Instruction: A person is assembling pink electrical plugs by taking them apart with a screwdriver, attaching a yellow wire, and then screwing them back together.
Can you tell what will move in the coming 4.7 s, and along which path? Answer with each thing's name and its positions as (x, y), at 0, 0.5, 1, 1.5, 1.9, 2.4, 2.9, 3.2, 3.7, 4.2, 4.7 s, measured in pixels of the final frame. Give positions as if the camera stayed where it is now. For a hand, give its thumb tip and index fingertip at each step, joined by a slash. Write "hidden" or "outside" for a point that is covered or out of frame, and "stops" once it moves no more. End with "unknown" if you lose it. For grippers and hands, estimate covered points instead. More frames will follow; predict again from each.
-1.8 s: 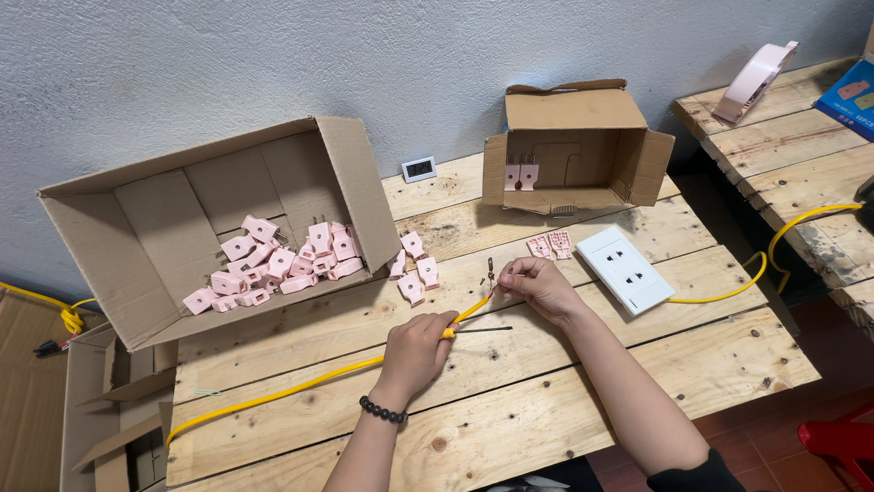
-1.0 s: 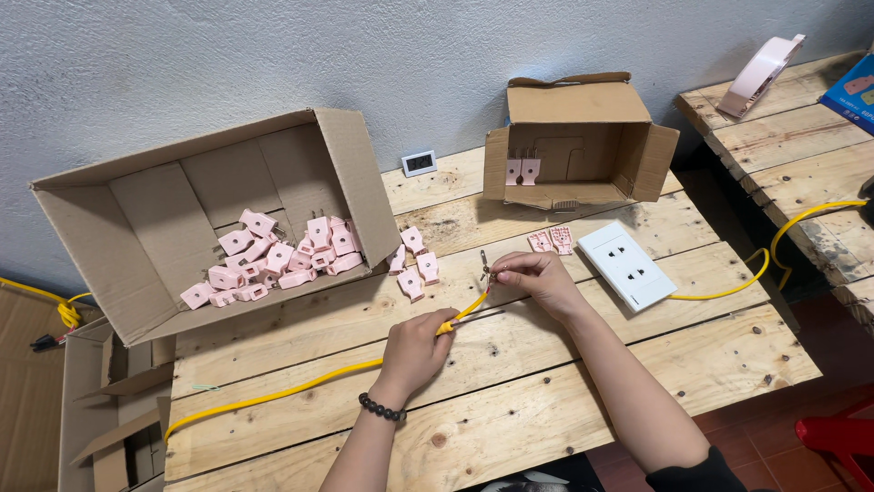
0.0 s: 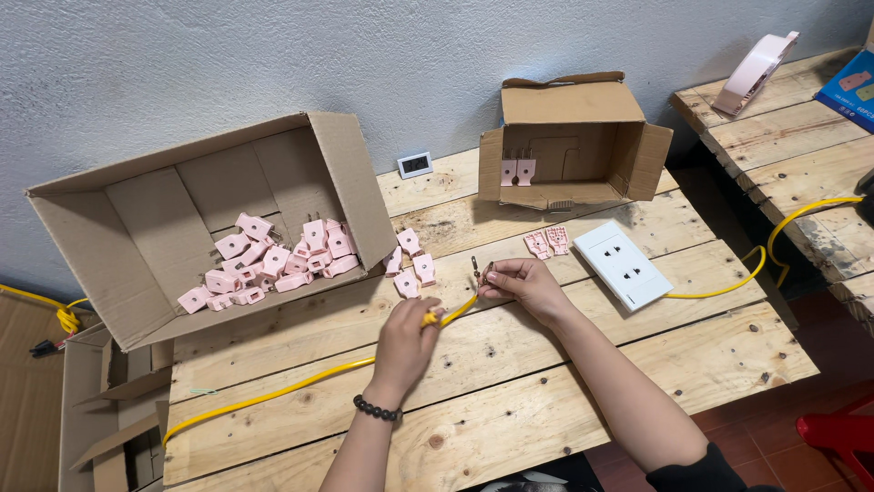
left hand: (437, 317)/(439, 305) (431, 316)/(421, 306) (416, 300)/(420, 302) (420, 302)/(421, 299) (425, 315)/(430, 310) (425, 317)/(428, 312) (418, 302)/(424, 295) (424, 310)/(427, 288) (423, 308)/(430, 302) (428, 309)/(434, 305) (430, 316)/(441, 307)

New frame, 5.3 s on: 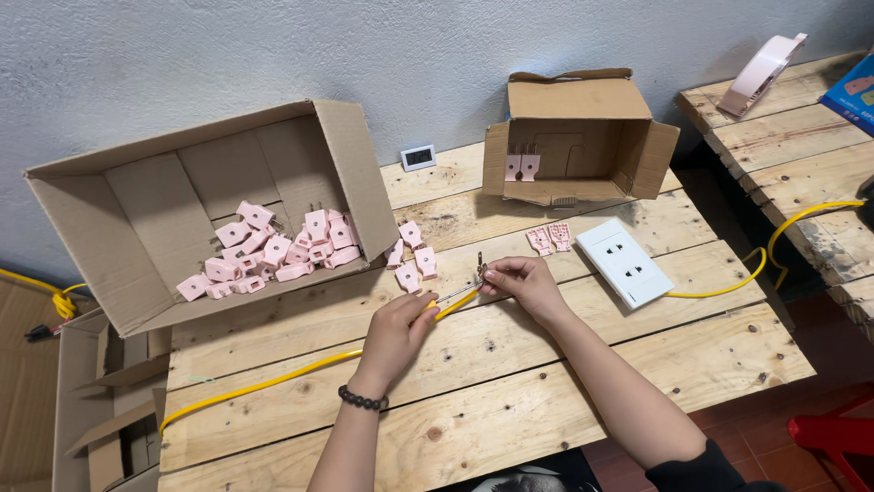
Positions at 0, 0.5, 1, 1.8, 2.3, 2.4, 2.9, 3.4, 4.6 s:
yellow-handled screwdriver: (433, 305) (418, 296) (409, 299) stops
pink plug base half: (559, 236) (559, 236) (559, 236) (528, 242) (511, 246) (513, 248) (494, 264) (491, 268) (485, 276)
pink plug cover half: (539, 241) (539, 241) (539, 241) (499, 255) stops
left hand: (434, 310)/(438, 297) (416, 301)/(414, 290) (440, 313)/(433, 304) (447, 326)/(448, 321) (455, 328)/(458, 323) (455, 329)/(459, 323) (454, 322)/(464, 307) stops
right hand: (484, 278)/(481, 272) (486, 269)/(483, 267) (489, 265)/(484, 264) (500, 268)/(502, 244) (513, 257)/(512, 235) (518, 259)/(517, 225) (491, 269)/(481, 263) (482, 279)/(475, 256) (479, 271)/(468, 275)

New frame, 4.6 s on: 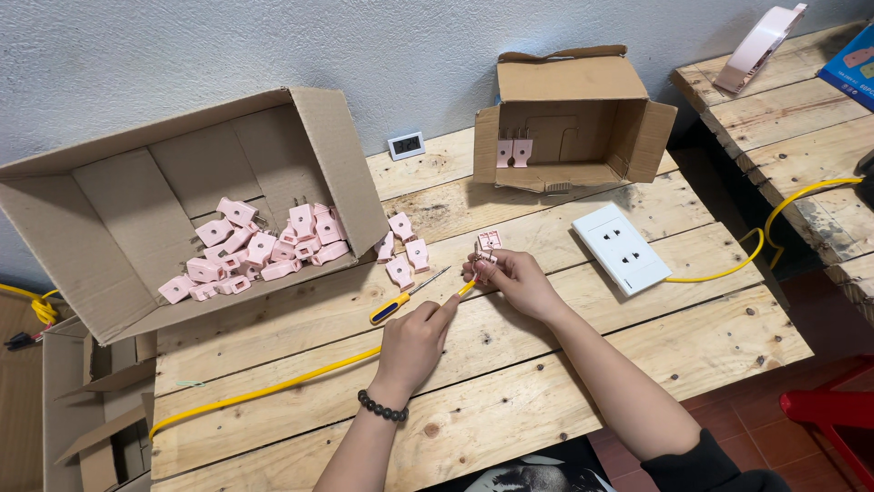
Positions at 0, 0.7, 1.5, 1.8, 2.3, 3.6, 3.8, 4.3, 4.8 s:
yellow cable with metal prongs: (317, 370) (315, 370) (314, 388) (316, 392) (317, 395) (318, 374) (319, 376) (319, 372) (307, 388)
pink plug base half: (481, 265) (473, 268) (457, 295) (459, 301) (458, 306) (466, 277) (467, 279) (472, 283) (467, 288)
left hand: (445, 316)/(459, 301) (442, 317)/(456, 300) (443, 298)/(448, 281) (446, 302)/(449, 288) (449, 307)/(455, 292) (452, 311)/(465, 299) (452, 311)/(466, 299) (466, 247)/(468, 238) (493, 263)/(499, 230)
right hand: (474, 261)/(463, 264) (473, 261)/(459, 251) (454, 298)/(438, 286) (453, 307)/(437, 294) (455, 314)/(446, 314) (462, 271)/(455, 266) (467, 269)/(455, 265) (468, 271)/(457, 271) (461, 276)/(449, 276)

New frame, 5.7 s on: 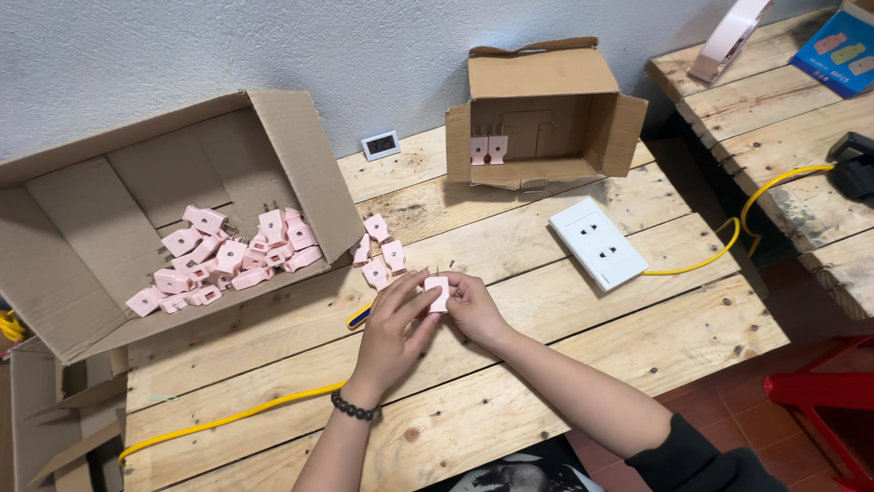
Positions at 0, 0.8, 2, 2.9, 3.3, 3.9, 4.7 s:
pink plug base half: (438, 297) (432, 297) (427, 312) (423, 311) (420, 308) stops
pink plug cover half: (436, 292) (429, 292) (426, 309) (423, 309) (420, 306) stops
left hand: (435, 314)/(444, 289) (426, 316)/(432, 289) (424, 302)/(428, 304) (416, 293)/(423, 300) (413, 291)/(422, 296) (417, 290)/(420, 290) (409, 288)/(417, 291)
right hand: (429, 291)/(423, 276) (433, 309)/(418, 278) (419, 327)/(415, 266) (450, 264)/(450, 260) (421, 308)/(417, 302) (421, 310)/(424, 294) (446, 274)/(442, 263)

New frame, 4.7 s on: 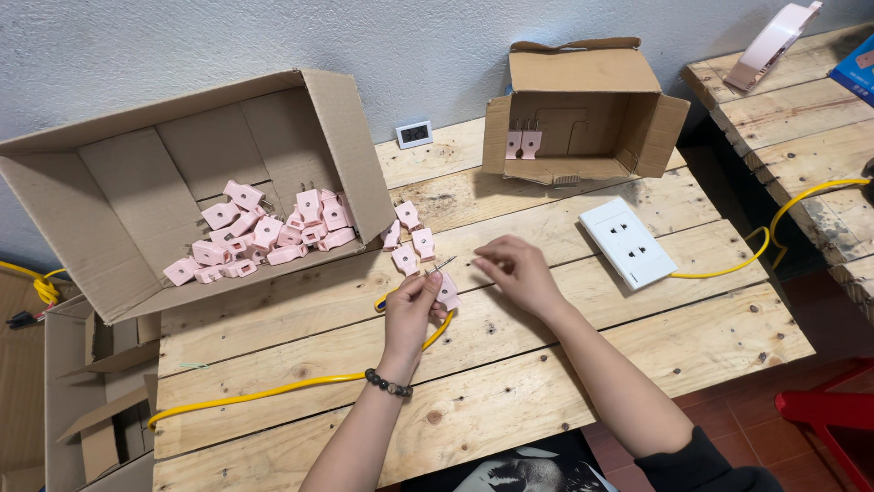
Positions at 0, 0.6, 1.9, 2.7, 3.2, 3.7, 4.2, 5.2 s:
yellow-handled screwdriver: (388, 299) (413, 285) (437, 289) (436, 280) stops
yellow cable with metal prongs: (315, 381) (317, 361) stops
pink plug base half: (445, 291) (485, 251) stops
pink plug cover half: (445, 290) (485, 249) (483, 248) (478, 255) stops
left hand: (439, 275)/(446, 279) (407, 289)/(403, 279) (436, 294)/(436, 285) (429, 291)/(435, 279) (433, 292)/(434, 283) (425, 288)/(424, 279) (434, 291)/(431, 289) (438, 295)/(442, 290)

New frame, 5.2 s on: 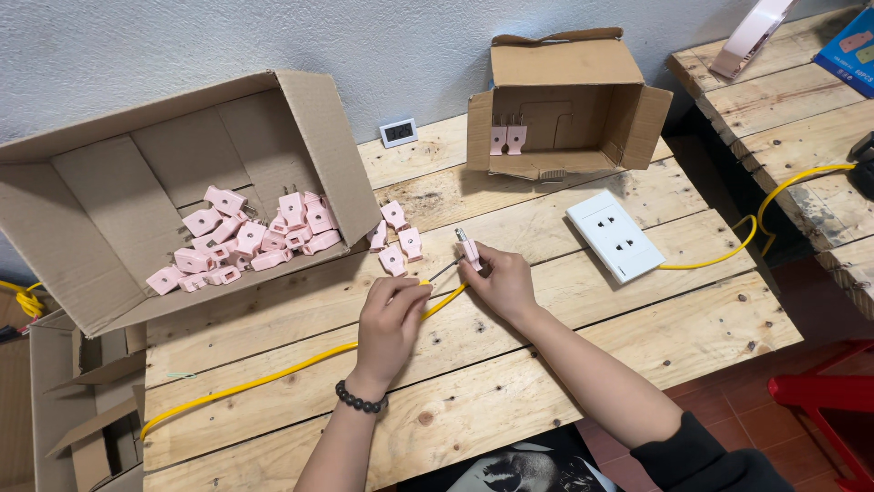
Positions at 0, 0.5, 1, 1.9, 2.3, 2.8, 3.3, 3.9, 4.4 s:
yellow-handled screwdriver: (426, 283) (426, 280) (412, 281) (437, 301) (437, 300) (430, 299) (427, 292) (416, 291) (406, 290)
yellow cable with metal prongs: (309, 362) (308, 363) (310, 360) (310, 359) (311, 358) (310, 356) (307, 365) (309, 362) (303, 345)
left hand: (425, 295)/(429, 290) (416, 298)/(426, 281) (407, 284)/(413, 274) (437, 304)/(434, 300) (438, 304)/(434, 296) (425, 298)/(439, 305) (425, 296)/(428, 285) (439, 301)/(439, 290) (466, 316)/(457, 286)
right hand: (466, 264)/(467, 244) (469, 265)/(470, 241) (481, 236)/(462, 240) (496, 236)/(466, 229) (493, 236)/(465, 231) (475, 254)/(464, 245) (469, 282)/(460, 250) (475, 258)/(459, 226) (461, 269)/(468, 263)

